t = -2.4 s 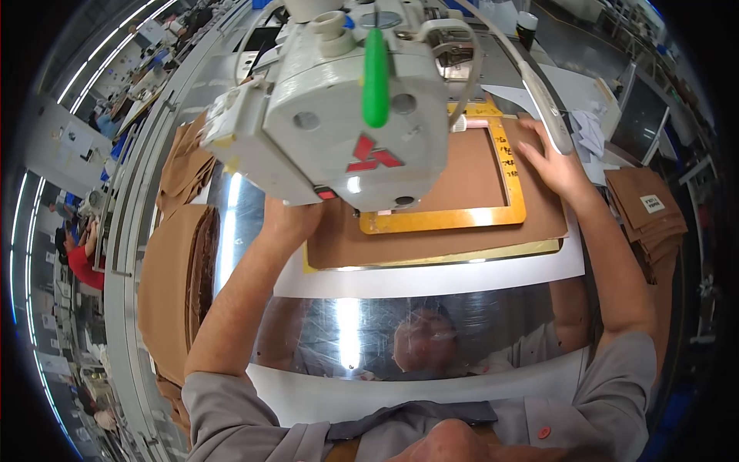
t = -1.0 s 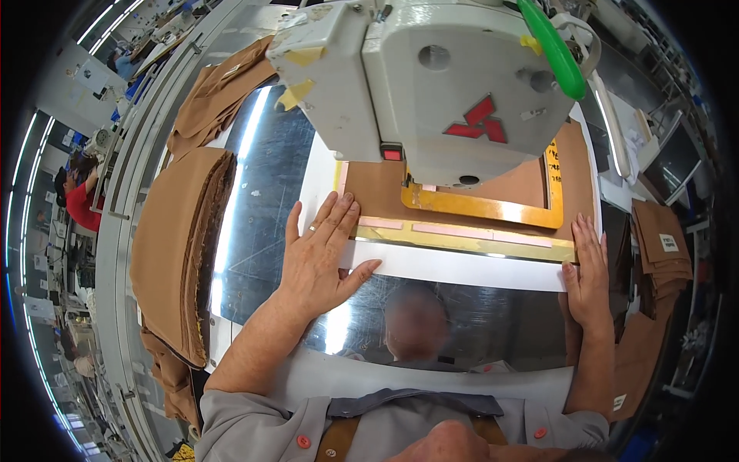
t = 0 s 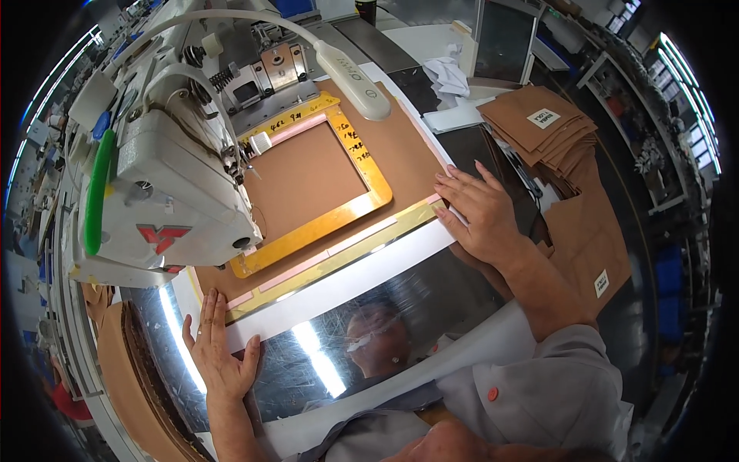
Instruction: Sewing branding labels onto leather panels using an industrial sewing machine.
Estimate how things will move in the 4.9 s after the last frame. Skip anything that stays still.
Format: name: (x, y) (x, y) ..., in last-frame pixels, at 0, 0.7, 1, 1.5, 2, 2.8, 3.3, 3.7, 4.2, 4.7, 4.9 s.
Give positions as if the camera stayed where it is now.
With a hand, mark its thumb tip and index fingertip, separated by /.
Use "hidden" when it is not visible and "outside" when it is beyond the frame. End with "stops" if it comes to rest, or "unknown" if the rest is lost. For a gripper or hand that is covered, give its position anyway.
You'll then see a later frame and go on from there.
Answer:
small brown piece with white label: (531, 119) (531, 119) (531, 119) (531, 119) (531, 116) (413, 307) (410, 325) (381, 286) (341, 219) stops
left hand: (257, 336)/(220, 298) (258, 333)/(217, 295) (258, 331)/(219, 297) (232, 325)/(214, 305) (224, 312)/(217, 306) (381, 342)/(382, 322) (366, 369)/(371, 354) (338, 346)/(348, 323) (308, 293)/(311, 270) stops
right hand: (440, 213)/(438, 188) (446, 211)/(445, 185) (445, 207)/(443, 183) (430, 205)/(433, 187) (513, 139)/(510, 133) (398, 327)/(393, 310) (360, 295)/(360, 261) (333, 242)/(335, 226) (296, 182)/(302, 174) stops

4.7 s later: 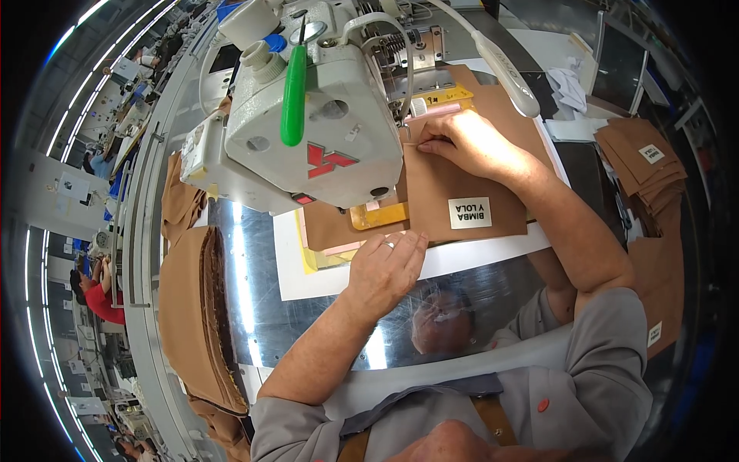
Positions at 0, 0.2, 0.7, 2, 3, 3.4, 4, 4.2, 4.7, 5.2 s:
small brown piece with white label: (464, 194) (465, 193) (437, 162) (425, 158) (425, 165) (429, 159) (428, 168) stops
left hand: (412, 258)/(423, 234) (415, 258)/(426, 234) (391, 223)/(401, 201) (404, 225)/(384, 201) (411, 228)/(385, 201) (419, 231)/(390, 199) (434, 235)/(405, 199) stops
right hand: (425, 150)/(427, 144) (426, 150)/(427, 145) (390, 128)/(400, 119) (378, 130)/(368, 130) (387, 182)/(385, 145) (390, 191)/(378, 133) (398, 189)/(399, 149) (397, 190)/(399, 151) (395, 185)/(394, 143) (393, 181)/(394, 144)

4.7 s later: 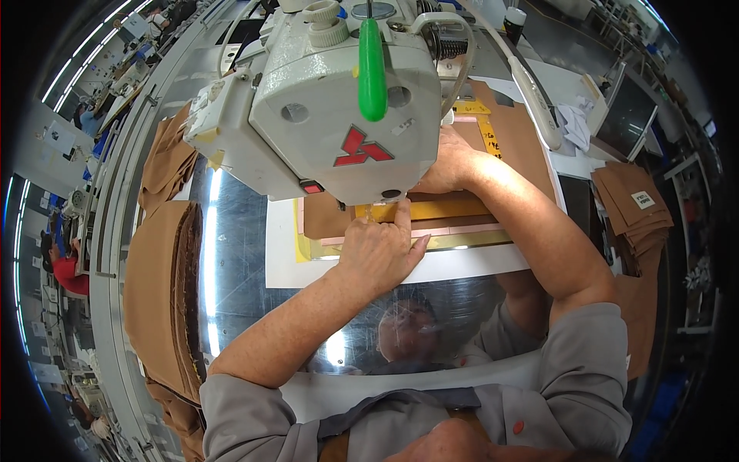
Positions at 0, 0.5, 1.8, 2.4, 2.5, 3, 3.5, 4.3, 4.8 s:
small brown piece with white label: (433, 176) (430, 178) (439, 215) (440, 239) (443, 246) (438, 243) (442, 240) (440, 242) (435, 240)
left hand: (423, 240)/(399, 199) (424, 245)/(401, 203) (405, 308)/(393, 250) (402, 341)/(391, 281) (402, 348)/(392, 286) (419, 284)/(410, 234) (419, 282)/(409, 231) stops
right hand: (393, 191)/(397, 147) (392, 187)/(397, 149) (407, 208)/(397, 177) (405, 241)/(396, 203) (408, 248)/(397, 209) (449, 250)/(445, 220) (461, 245)/(462, 210) (451, 256)/(462, 208) (449, 254)/(457, 205)

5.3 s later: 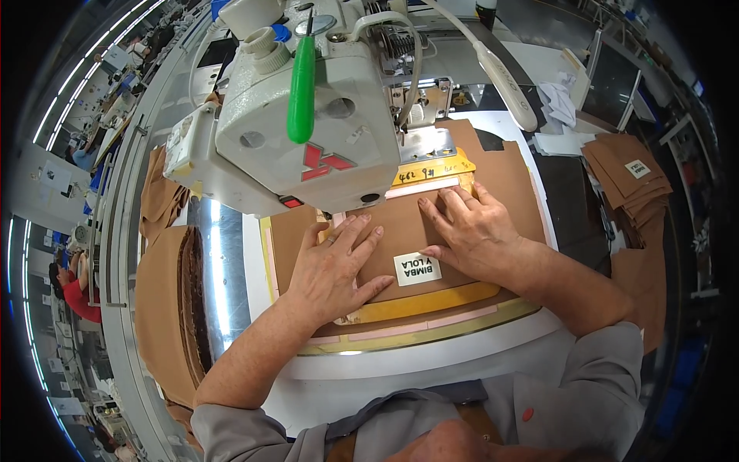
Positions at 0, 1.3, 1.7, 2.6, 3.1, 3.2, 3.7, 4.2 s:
small brown piece with white label: (406, 240) (374, 246) (347, 256) (324, 262) (322, 262) (321, 260) (318, 250) (314, 231)
left hand: (385, 280)/(376, 232) (356, 282)/(342, 220) (374, 266)/(358, 214) (373, 278)/(369, 214) (370, 275)/(370, 224) (369, 276)/(369, 224) (370, 277)/(370, 236) (368, 288)/(368, 245)
right hand: (426, 254)/(429, 202) (414, 254)/(413, 208) (395, 262)/(389, 214) (397, 309)/(399, 298) (402, 314)/(398, 300) (402, 314)/(398, 300) (399, 310)/(390, 286) (391, 293)/(384, 258)

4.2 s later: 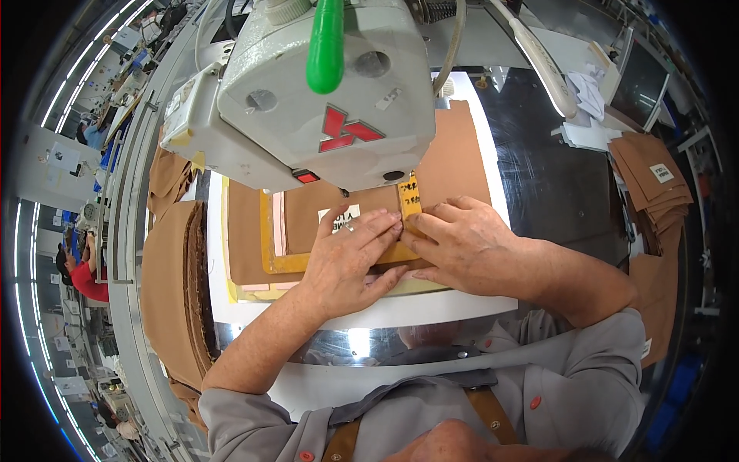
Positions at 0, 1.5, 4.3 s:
small brown piece with white label: (342, 208) (332, 179) hidden
left hand: (395, 271)/(398, 225) (315, 309)/(273, 258) (314, 387)/(303, 377)
right hand: (419, 277)/(413, 240) (417, 216)/(416, 172) (581, 327)/(594, 293)

